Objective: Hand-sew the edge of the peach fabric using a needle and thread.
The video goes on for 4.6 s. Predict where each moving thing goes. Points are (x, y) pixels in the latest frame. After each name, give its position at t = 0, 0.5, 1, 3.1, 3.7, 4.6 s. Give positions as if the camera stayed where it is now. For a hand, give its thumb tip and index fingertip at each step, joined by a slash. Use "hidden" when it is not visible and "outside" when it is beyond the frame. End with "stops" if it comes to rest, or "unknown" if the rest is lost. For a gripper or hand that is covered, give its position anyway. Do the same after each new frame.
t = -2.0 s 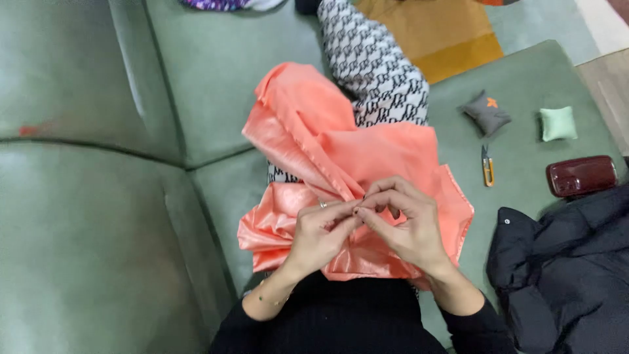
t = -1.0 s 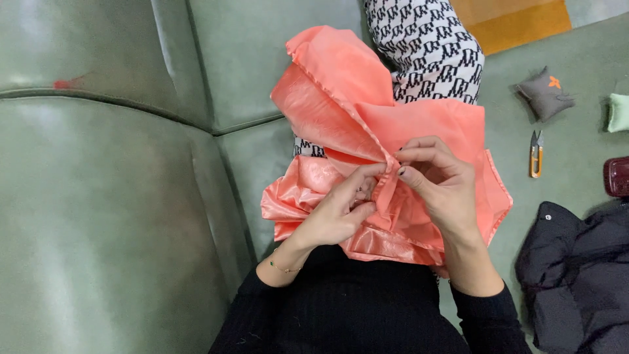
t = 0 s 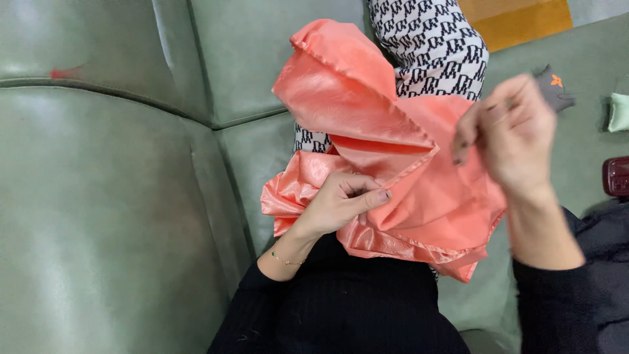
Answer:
peach satin fabric: (385, 149) (385, 151) (381, 150) (378, 149) (402, 125) (437, 161)
sewing needle with thread: (486, 106) (557, 38) (391, 178) hidden hidden hidden
left hand: (386, 196)/(386, 205) (391, 191)/(396, 191) (381, 175)/(392, 182) (378, 178)/(379, 174) (373, 118)/(376, 117) (351, 66)/(344, 70)
right hand: (491, 100)/(493, 108) (554, 31)/(565, 36) (399, 179)/(395, 177) (622, 136)/(571, 166) (452, 222)/(482, 231) (576, 249)/(580, 254)

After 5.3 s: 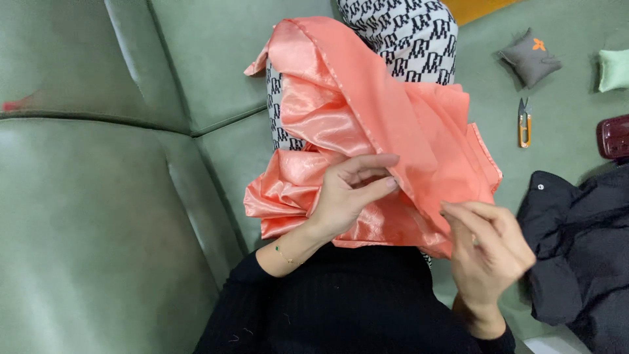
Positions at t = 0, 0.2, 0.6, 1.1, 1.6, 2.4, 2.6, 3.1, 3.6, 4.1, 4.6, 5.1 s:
sewing needle with thread: hidden (408, 200) (396, 197) (393, 196) (390, 195) (390, 200) (390, 201) (387, 201) (388, 205) (389, 204) (390, 203) (385, 200)
left hand: (394, 184)/(395, 159) (387, 186)/(387, 163) (385, 189)/(382, 162) (386, 192)/(383, 165) (385, 192)/(381, 168) (383, 197)/(381, 171) (383, 199)/(380, 174) (382, 201)/(380, 175) (383, 202)/(380, 172) (383, 204)/(381, 173) (383, 203)/(377, 168) (377, 195)/(374, 170)
right hand: (453, 201)/(448, 204) (419, 193)/(412, 193) (409, 197)/(402, 192) (406, 199)/(401, 194) (399, 199)/(394, 196) (402, 204)/(395, 198) (402, 205)/(394, 200) (402, 201)/(392, 200) (396, 207)/(393, 203) (399, 201)/(395, 203) (396, 200)/(394, 199) (397, 200)/(390, 200)

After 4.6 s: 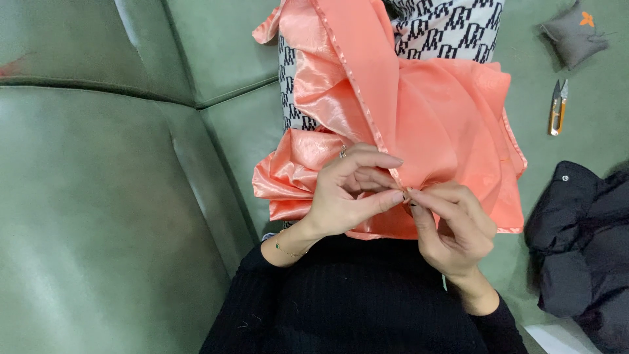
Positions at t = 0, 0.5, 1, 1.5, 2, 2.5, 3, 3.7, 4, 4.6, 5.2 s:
sewing needle with thread: (407, 197) (402, 193) (401, 196) (400, 199) (401, 203) (396, 190) (394, 190) (393, 195) (393, 196) (393, 200) (394, 202)
left hand: (400, 197)/(396, 158) (394, 188)/(393, 161) (393, 193)/(391, 166) (394, 198)/(392, 166) (394, 201)/(394, 167) (386, 190)/(387, 165) (385, 187)/(384, 162) (386, 192)/(385, 159) (385, 193)/(384, 163) (386, 197)/(387, 162) (388, 201)/(388, 165)
right hand: (414, 194)/(412, 193) (415, 194)/(408, 194) (413, 193)/(405, 195) (407, 199)/(405, 200) (409, 192)/(407, 202) (414, 187)/(402, 193) (410, 190)/(400, 192) (411, 195)/(402, 197) stops

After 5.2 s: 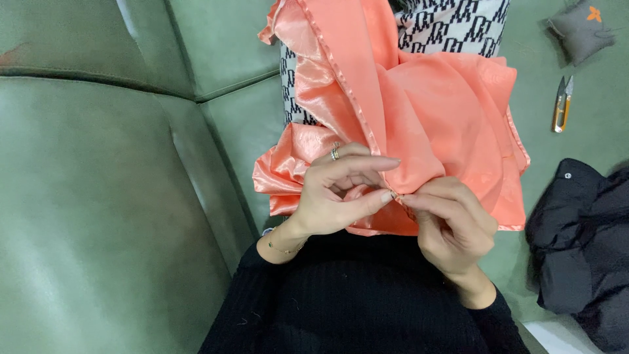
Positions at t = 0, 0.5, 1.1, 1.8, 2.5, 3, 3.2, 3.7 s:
sewing needle with thread: (398, 199) (395, 184) (394, 187) (393, 195) (391, 195) (401, 186) (405, 184) (415, 169)
left hand: (391, 197)/(392, 161) (384, 181)/(382, 154) (385, 184)/(382, 161) (384, 194)/(384, 161) (386, 197)/(384, 162) (401, 192)/(400, 176) (405, 190)/(407, 164) (404, 178)/(413, 159)
right hand: (408, 187)/(405, 196) (413, 186)/(405, 189) (412, 189)/(401, 190) (413, 189)/(401, 197) (411, 183)/(397, 197) (417, 172)/(406, 186) (419, 164)/(413, 179) (416, 167)/(425, 165)

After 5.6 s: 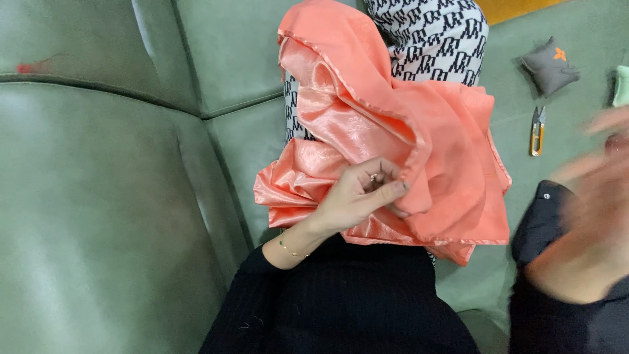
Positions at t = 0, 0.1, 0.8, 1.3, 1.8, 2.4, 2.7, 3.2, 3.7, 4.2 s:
sewing needle with thread: hidden hidden hidden (403, 195) (401, 195) (399, 200) stops
left hand: (401, 187)/(405, 181) (404, 180)/(405, 181) (387, 170)/(353, 137) (392, 193)/(388, 165) (391, 193)/(389, 170) (392, 201)/(390, 174) (390, 202)/(389, 179) (391, 205)/(389, 174) (389, 207)/(387, 181) (393, 204)/(389, 167)

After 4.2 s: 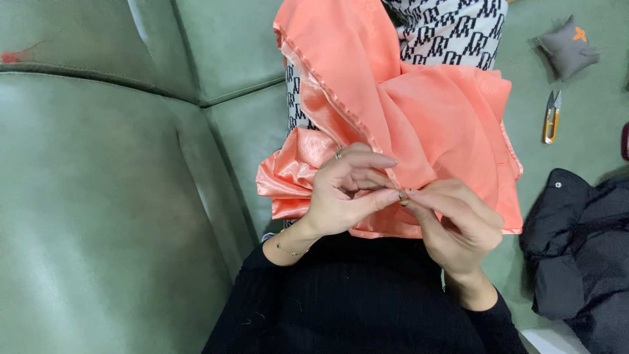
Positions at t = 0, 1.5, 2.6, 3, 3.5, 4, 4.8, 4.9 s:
sewing needle with thread: (403, 196) (392, 199) (394, 189) (392, 190) (390, 197) (393, 200) (388, 183) (387, 183)
left hand: (397, 197)/(393, 158) (386, 199)/(384, 166) (383, 187)/(382, 162) (384, 189)/(382, 161) (384, 197)/(380, 162) (386, 199)/(385, 164) (380, 182)/(377, 159) (379, 184)/(374, 157)
right hand: (403, 190)/(410, 196) (405, 198)/(401, 203) (408, 192)/(404, 196) (408, 194)/(402, 195) (399, 194)/(398, 203) (404, 187)/(402, 202) (418, 179)/(398, 190) (417, 180)/(398, 191)

